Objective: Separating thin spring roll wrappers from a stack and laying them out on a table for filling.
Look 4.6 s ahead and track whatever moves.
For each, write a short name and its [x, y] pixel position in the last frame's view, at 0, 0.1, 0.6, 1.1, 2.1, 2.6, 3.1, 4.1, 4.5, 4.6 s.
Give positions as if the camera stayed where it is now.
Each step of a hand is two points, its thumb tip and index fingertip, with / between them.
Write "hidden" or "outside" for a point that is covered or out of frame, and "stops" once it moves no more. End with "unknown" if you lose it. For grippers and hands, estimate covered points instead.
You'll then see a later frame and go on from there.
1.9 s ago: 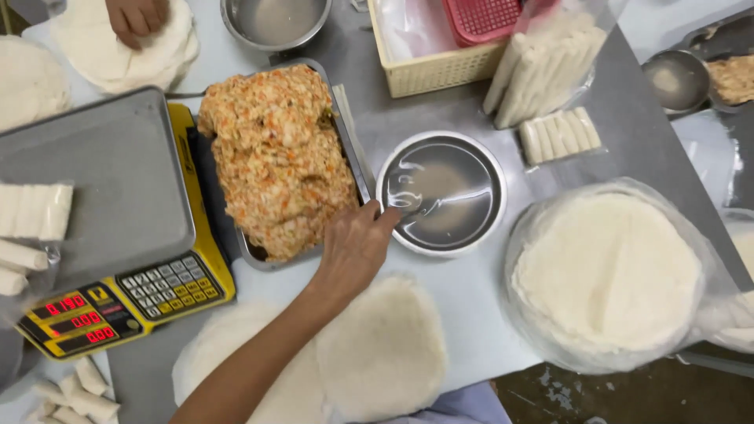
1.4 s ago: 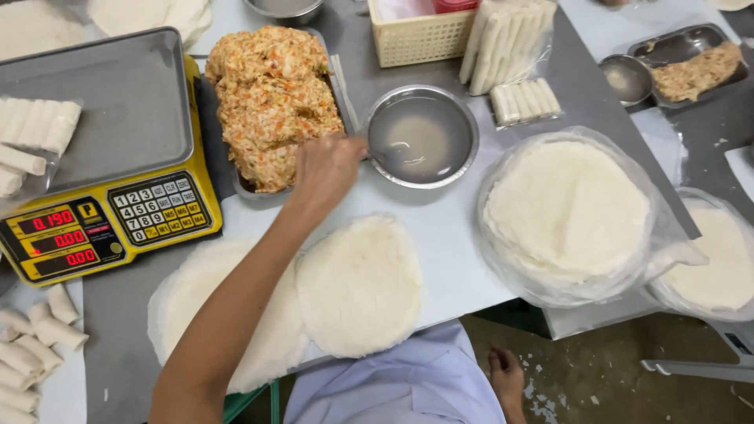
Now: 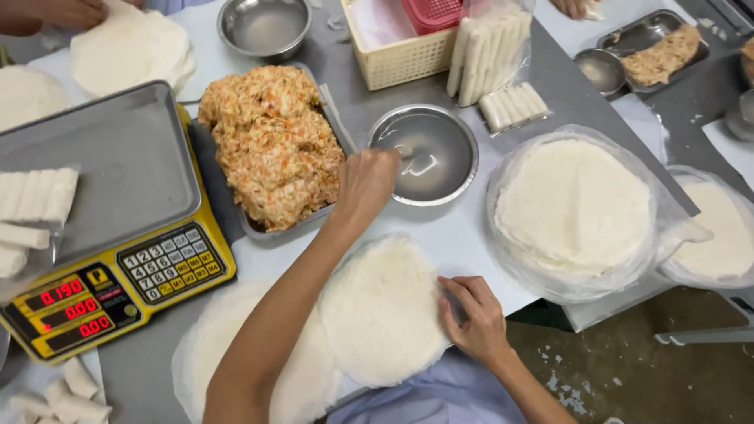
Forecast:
metal fork: [404, 159] [400, 174] [390, 177] [374, 167] [409, 124] [242, 142] [246, 158] stops
small stack of round spring roll wrappers: [384, 311] [384, 311] [384, 311] [384, 311] [384, 311] [384, 311] [399, 306] [433, 266] [427, 272] [426, 273]
left hand: [384, 162]/[385, 169] [380, 170]/[379, 179] [368, 167]/[368, 183] [364, 177]/[362, 188] [389, 117]/[392, 128] [216, 141]/[215, 145] [228, 194]/[206, 182] [407, 289]/[376, 251] [470, 316]/[458, 274] [469, 314]/[457, 273]
right hand: [442, 298]/[441, 281] [443, 295]/[442, 280] [463, 283]/[463, 257] [466, 185]/[475, 165] [412, 252]/[414, 224] [394, 260]/[404, 245] [392, 259]/[401, 235] [484, 265]/[469, 256] [495, 300]/[479, 282] [489, 309]/[476, 280]

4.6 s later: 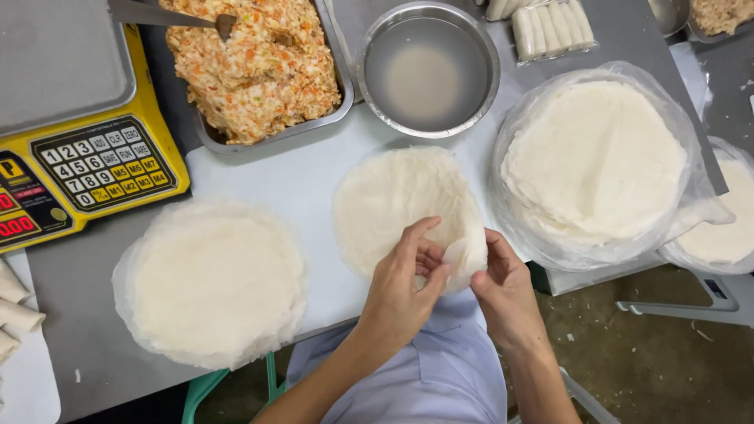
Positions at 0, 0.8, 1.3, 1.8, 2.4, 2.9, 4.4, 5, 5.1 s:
small stack of round spring roll wrappers: [408, 217] [419, 229] [429, 245] [435, 241] [408, 244] [410, 246] [407, 247] [427, 249] [419, 247]
thin round spring roll wrapper: [445, 244] [419, 238] [402, 239] [379, 239] [197, 275] [206, 285] [212, 286] stops
thin round spring roll wrapper: hidden hidden hidden hidden hidden hidden [435, 275] [413, 254] [417, 249]
left hand: [448, 270]/[443, 221] [404, 232]/[410, 239] [361, 236]/[373, 220] [320, 198]/[325, 215] [253, 265]/[231, 252] [286, 280]/[260, 285] [430, 277]/[441, 259] [414, 245]/[408, 233] [417, 239]/[413, 235]
right hand: [472, 268]/[462, 232] [477, 269]/[476, 236] [462, 261]/[473, 235] [470, 244]/[479, 226] [487, 251]/[468, 234] [482, 262]/[478, 249] [453, 287]/[474, 251] [474, 277]/[483, 244] [479, 270]/[474, 239]

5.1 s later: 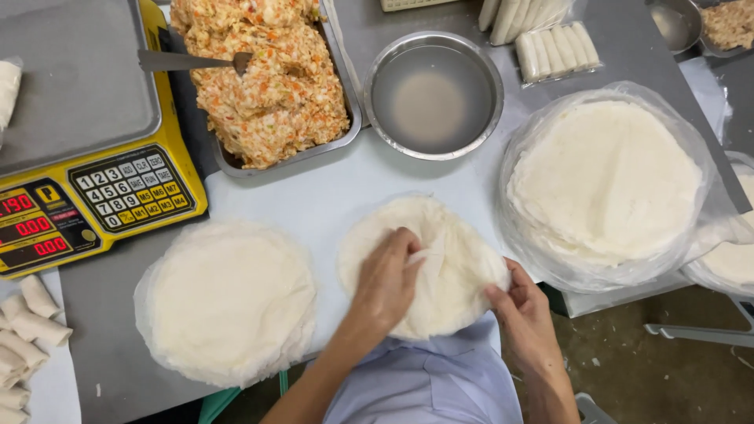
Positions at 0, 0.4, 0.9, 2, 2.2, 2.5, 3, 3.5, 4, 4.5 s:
small stack of round spring roll wrappers: [426, 266] [437, 263] [408, 259] [401, 260] [399, 260] [404, 257] [421, 260] [413, 258] [420, 264] [425, 267]
thin round spring roll wrapper: [424, 269] [396, 256] [122, 267] [226, 300] [226, 300] [226, 300] [226, 300] [226, 300] [226, 300] hidden
thin round spring roll wrapper: hidden hidden hidden [418, 272] [420, 270] [428, 269] [427, 267] [435, 252] [426, 258] [288, 260]
left hand: [425, 258]/[420, 254] [334, 238]/[341, 228] [118, 244]/[125, 243] [423, 288]/[431, 299] [440, 288]/[434, 295] [434, 283]/[445, 288] [415, 264]/[414, 268] [459, 266]/[434, 237] [423, 255]/[425, 242] [219, 215]/[222, 221]
right hand: [486, 290]/[482, 258] [481, 276]/[492, 257] [466, 271]/[464, 255] [466, 292]/[464, 281] [467, 290]/[466, 279] [472, 281]/[468, 270] [463, 291]/[484, 261] [456, 271]/[473, 263] [464, 279]/[480, 275] [482, 275]/[497, 264]

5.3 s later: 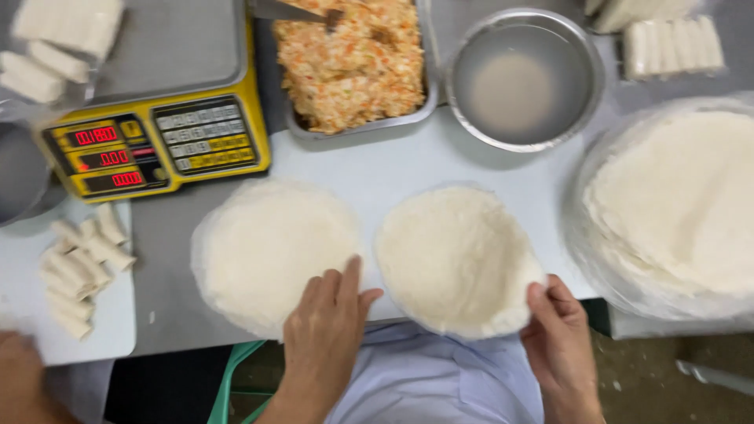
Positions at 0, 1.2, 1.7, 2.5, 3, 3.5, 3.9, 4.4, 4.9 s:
small stack of round spring roll wrappers: [458, 260] [476, 266] [461, 269] [452, 250] [438, 249] [446, 248] [446, 250] [449, 250] [454, 241]
thin round spring roll wrapper: hidden [474, 271] [429, 244] [274, 258] [279, 263] stops
left hand: [391, 299]/[364, 263] [455, 259]/[446, 265] [351, 187]/[356, 207] [330, 291]/[344, 276] [486, 320]/[475, 284] [493, 300]/[489, 303] [499, 298]/[495, 302] [488, 296]/[474, 293] [490, 286]/[486, 288]
right hand: [527, 288]/[529, 292] [532, 290]/[539, 268] [534, 280]/[538, 265] [530, 280]/[523, 267] [510, 292]/[510, 279] [510, 297]/[511, 278] [505, 294]/[518, 276] [485, 310]/[515, 269] [505, 291]/[523, 261]

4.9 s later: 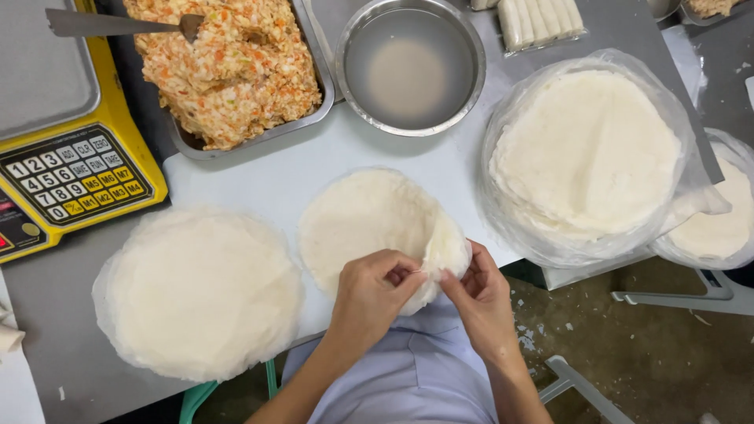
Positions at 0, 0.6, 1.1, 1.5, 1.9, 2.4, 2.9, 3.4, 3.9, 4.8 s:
small stack of round spring roll wrappers: [379, 236] [402, 245] [400, 248] [414, 237] [396, 232] [386, 240] [367, 243] [371, 244] [375, 239] [392, 249]
thin round spring roll wrapper: [424, 257] [388, 239] [385, 259] [386, 236] [81, 254] [172, 309] [180, 305] stops
thin round spring roll wrapper: hidden hidden hidden hidden hidden hidden hidden [400, 263] [415, 254] [388, 257]
left hand: [419, 273]/[417, 275] [364, 235]/[357, 235] [394, 238]/[378, 230] [341, 209]/[333, 219] outside/[38, 221] [271, 307]/[260, 281] [408, 299]/[392, 273] [410, 278]/[395, 298] [418, 274]/[413, 286] [385, 240]/[383, 230]
right hand: [436, 274]/[449, 242] [444, 265]/[452, 240] [435, 264]/[447, 246] [459, 251]/[467, 222] [440, 249]/[447, 221] [451, 255]/[445, 238] [441, 277]/[446, 264] [439, 278]/[440, 264] [426, 279]/[442, 253] [447, 278]/[443, 258]

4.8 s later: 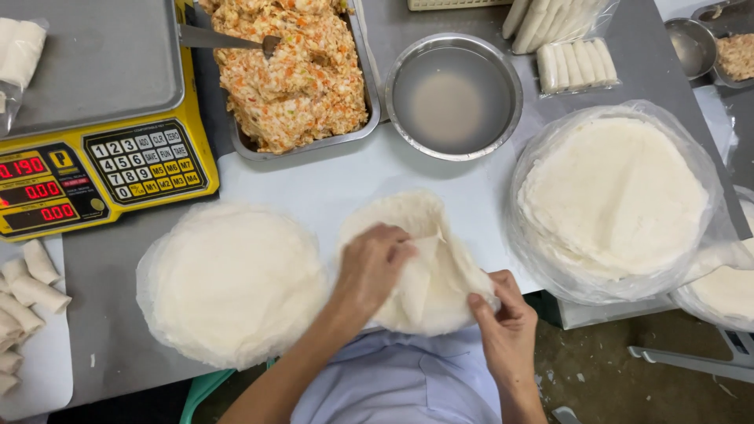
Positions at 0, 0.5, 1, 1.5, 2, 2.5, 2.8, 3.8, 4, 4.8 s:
small stack of round spring roll wrappers: [418, 263] [415, 266] [427, 257] [410, 250] [411, 247] [403, 246] [403, 244] [408, 243] stops
thin round spring roll wrapper: [415, 269] [415, 257] [336, 241] [47, 260] [230, 282] stops
left hand: [413, 252]/[411, 244] [414, 241]/[406, 243] [269, 201]/[274, 211] outside/[3, 221] [317, 310]/[285, 303] [428, 297]/[435, 277] [444, 295]/[439, 279] [445, 283]/[443, 286] [445, 287]/[450, 284] [448, 285]/[454, 274]
right hand: [468, 296]/[466, 277] [461, 275]/[469, 270] [476, 274]/[482, 264] [460, 263]/[466, 256] [471, 272]/[461, 261] [464, 281]/[460, 273] [466, 278]/[461, 274] [467, 281]/[466, 267] [451, 296]/[468, 263] [454, 295]/[478, 257]

